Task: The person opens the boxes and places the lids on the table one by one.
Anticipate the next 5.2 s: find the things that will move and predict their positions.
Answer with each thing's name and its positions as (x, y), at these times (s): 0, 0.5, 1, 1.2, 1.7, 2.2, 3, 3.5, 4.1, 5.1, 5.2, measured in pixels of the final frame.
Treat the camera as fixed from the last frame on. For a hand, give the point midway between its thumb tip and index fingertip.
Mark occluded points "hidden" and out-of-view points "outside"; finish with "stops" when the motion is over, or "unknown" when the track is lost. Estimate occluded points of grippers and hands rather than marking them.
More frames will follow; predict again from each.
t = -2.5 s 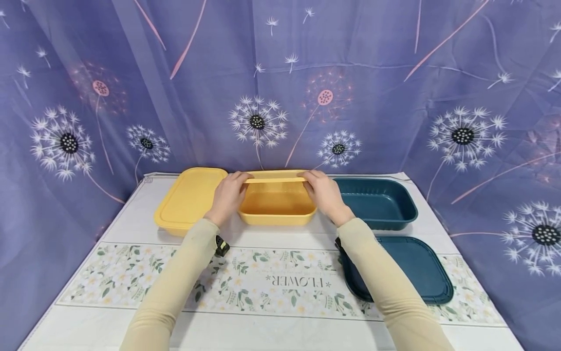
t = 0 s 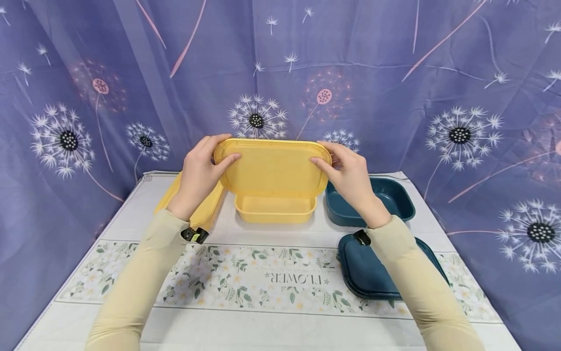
yellow plastic lid: (273, 168) (276, 180) (278, 201) (279, 212) (280, 234) (282, 243) (281, 251) (280, 253) (279, 256) stops
left hand: (238, 145) (242, 156) (247, 178) (251, 188) (254, 211) (256, 219) (257, 224) (257, 225) (257, 229) (258, 235) (258, 235)
right hand: (317, 152) (320, 159) (319, 179) (319, 187) (318, 210) (317, 218) (317, 225) (315, 229) (314, 233) (314, 239) (313, 239)

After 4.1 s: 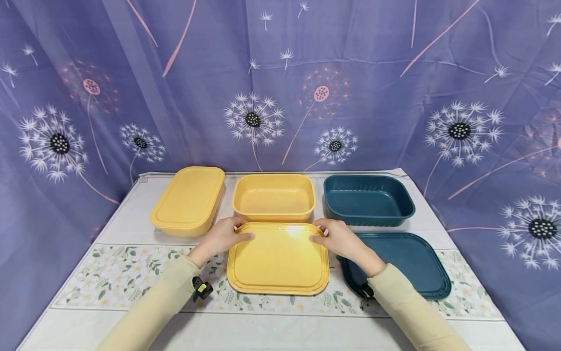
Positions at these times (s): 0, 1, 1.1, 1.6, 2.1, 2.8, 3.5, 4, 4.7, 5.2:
left hand: (255, 230) (257, 236) (257, 236) (256, 237) (255, 235) (255, 235) (255, 234) (255, 234) (253, 229) (241, 218)
right hand: (313, 233) (313, 239) (312, 239) (312, 241) (311, 240) (311, 239) (311, 238) (311, 239) (312, 232) (307, 221)

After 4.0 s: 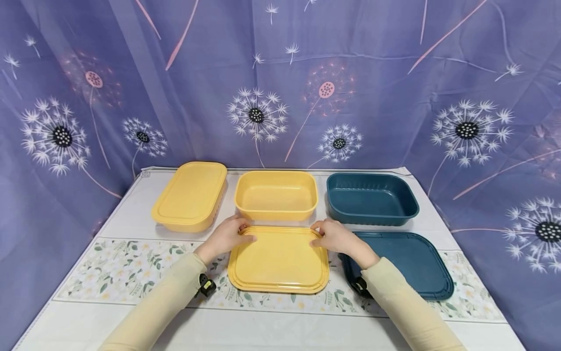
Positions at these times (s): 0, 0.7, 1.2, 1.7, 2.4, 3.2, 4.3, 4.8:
left hand: (257, 231) (255, 226) (243, 214) (217, 198) (181, 181) (155, 189) (161, 203) (161, 204)
right hand: (313, 237) (314, 230) (310, 219) (289, 207) (258, 199) (234, 204) (209, 219) (206, 220)

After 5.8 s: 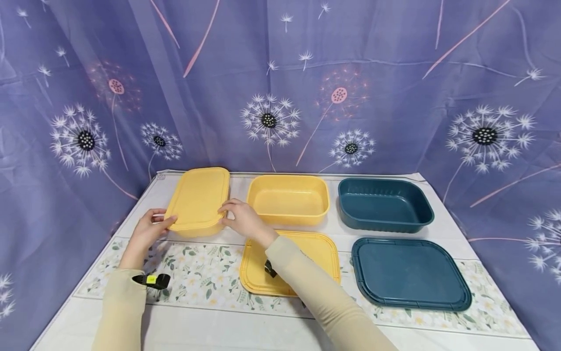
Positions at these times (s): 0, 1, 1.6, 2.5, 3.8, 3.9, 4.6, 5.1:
left hand: (174, 213) (171, 209) (171, 207) (174, 215) (169, 212) (171, 214) (162, 212) (163, 207)
right hand: (221, 216) (224, 210) (224, 213) (230, 210) (232, 215) (233, 213) (225, 223) (223, 226)

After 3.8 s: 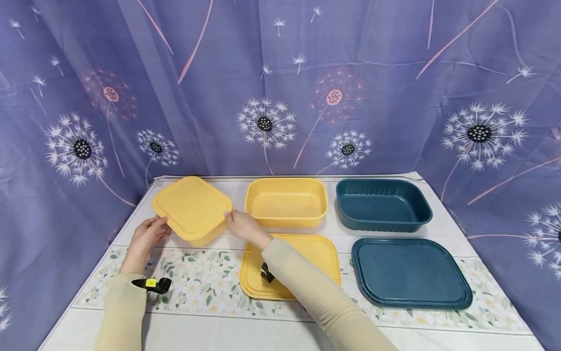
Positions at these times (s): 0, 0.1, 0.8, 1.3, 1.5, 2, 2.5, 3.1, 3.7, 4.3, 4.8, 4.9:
right hand: (230, 219) (231, 216) (223, 227) (221, 230) (224, 225) (228, 216) (224, 226) (232, 218) stops

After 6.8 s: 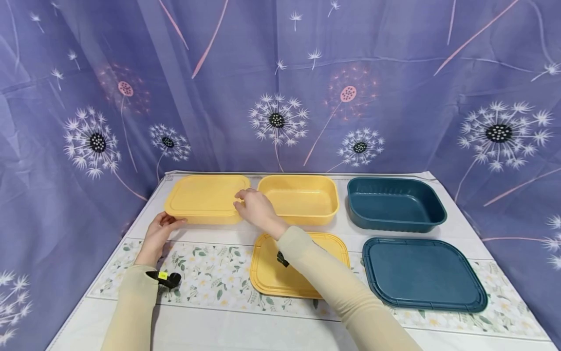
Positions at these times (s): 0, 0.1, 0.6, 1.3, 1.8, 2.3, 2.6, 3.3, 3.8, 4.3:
right hand: (237, 200) (236, 202) (232, 210) stops

